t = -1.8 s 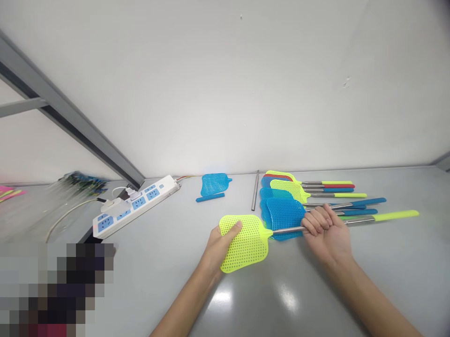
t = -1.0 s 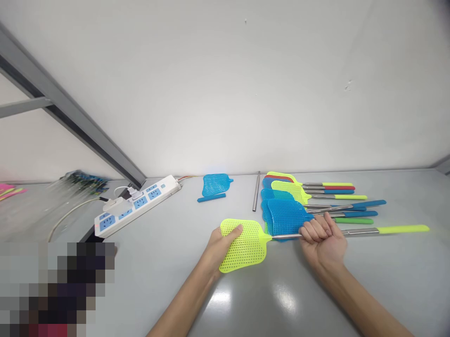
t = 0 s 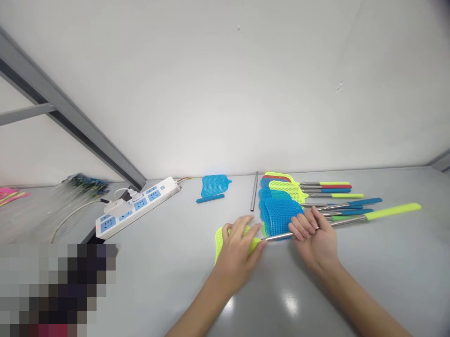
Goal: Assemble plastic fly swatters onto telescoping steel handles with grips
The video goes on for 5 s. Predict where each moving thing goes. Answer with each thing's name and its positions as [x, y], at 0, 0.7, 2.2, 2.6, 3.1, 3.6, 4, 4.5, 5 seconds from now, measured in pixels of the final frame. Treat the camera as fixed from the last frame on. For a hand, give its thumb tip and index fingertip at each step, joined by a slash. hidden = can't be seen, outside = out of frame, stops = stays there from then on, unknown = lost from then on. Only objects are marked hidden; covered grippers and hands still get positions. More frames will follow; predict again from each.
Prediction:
neon yellow telescoping fly swatter: [281, 237] [277, 242] [277, 249] [276, 249] [275, 251] [274, 253] stops
left hand: [261, 240]/[263, 228] [269, 249]/[264, 263] [268, 257]/[265, 270] [267, 256]/[263, 270] [269, 258]/[262, 270] [270, 259]/[263, 271] stops
right hand: [312, 208]/[317, 228] [299, 210]/[304, 230] [313, 207]/[320, 223] [308, 210]/[317, 225] [307, 210]/[316, 225] [303, 211]/[313, 225] stops

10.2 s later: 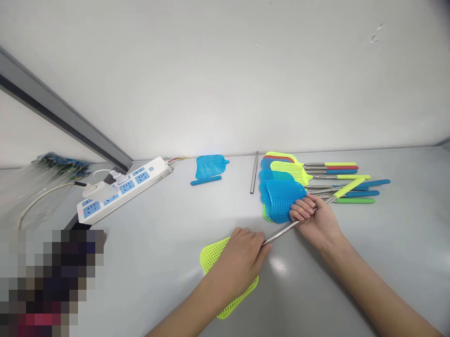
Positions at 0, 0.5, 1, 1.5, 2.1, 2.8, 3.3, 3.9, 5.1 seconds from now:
neon yellow telescoping fly swatter: [271, 239] [272, 238] [273, 240] [272, 240] [273, 239] [273, 239] [270, 243] [268, 240] [266, 253]
left hand: [269, 245]/[262, 256] [267, 244]/[263, 257] [269, 244]/[263, 260] [269, 243]/[260, 260] [271, 242]/[263, 261] [271, 243]/[262, 259] [272, 248]/[265, 261] [268, 244]/[264, 259] [277, 247]/[274, 262]
right hand: [305, 195]/[315, 209] [307, 197]/[317, 212] [311, 197]/[319, 216] [313, 196]/[317, 217] [308, 195]/[319, 214] [307, 196]/[317, 215] [303, 197]/[314, 215] [302, 198]/[311, 216] [294, 202]/[300, 222]

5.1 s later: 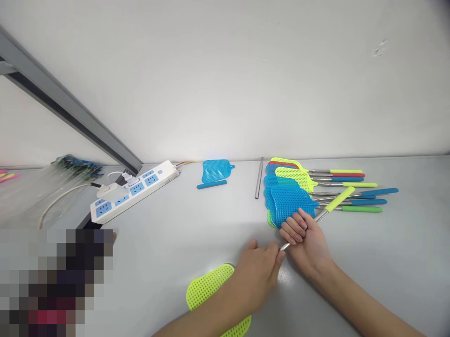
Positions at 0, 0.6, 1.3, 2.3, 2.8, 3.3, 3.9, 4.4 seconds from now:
neon yellow telescoping fly swatter: [271, 258] [271, 259] [271, 264] [271, 264] [267, 253] [267, 245] stops
left hand: [282, 253]/[278, 268] [283, 252]/[277, 269] [285, 257]/[278, 272] [282, 254]/[277, 274] [278, 252]/[275, 263] [273, 247]/[271, 257] stops

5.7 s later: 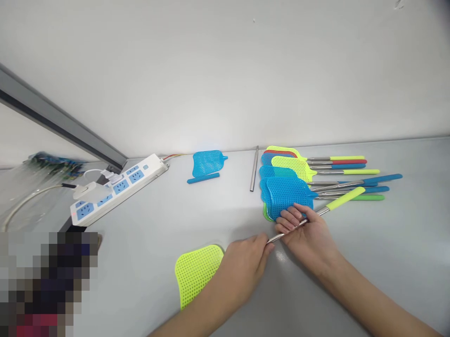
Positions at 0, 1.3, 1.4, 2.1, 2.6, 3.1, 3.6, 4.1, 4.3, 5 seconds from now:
neon yellow telescoping fly swatter: [262, 246] [263, 251] [263, 249] [270, 241] [268, 242] [267, 244] [266, 245] stops
left hand: [271, 246]/[266, 256] [274, 247]/[268, 266] [273, 246]/[268, 264] [272, 245]/[262, 259] [272, 245]/[259, 260] [272, 245]/[261, 260] stops
right hand: [295, 204]/[303, 220] [298, 206]/[305, 229] [298, 205]/[306, 227] [307, 200]/[316, 219] [305, 201]/[313, 220] [305, 199]/[313, 218] [303, 199]/[311, 217] [299, 199]/[310, 216] stops

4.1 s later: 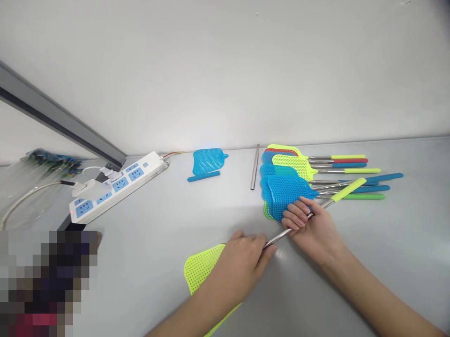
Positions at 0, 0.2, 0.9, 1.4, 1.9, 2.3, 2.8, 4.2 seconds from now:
neon yellow telescoping fly swatter: [267, 244] [267, 245] [267, 246] [267, 246] [267, 237] [271, 243] [270, 242] [262, 257]
left hand: [273, 247]/[263, 261] [273, 246]/[263, 261] [274, 247]/[263, 262] [274, 246]/[264, 261] [259, 247]/[266, 252] [272, 247]/[272, 259] [270, 246]/[269, 259] [280, 249]/[276, 266]
right hand: [300, 198]/[311, 214] [299, 198]/[311, 215] [298, 198]/[309, 214] [297, 198]/[309, 214] [300, 198]/[309, 218] [308, 194]/[319, 216] [317, 187]/[327, 210] [314, 199]/[321, 224]

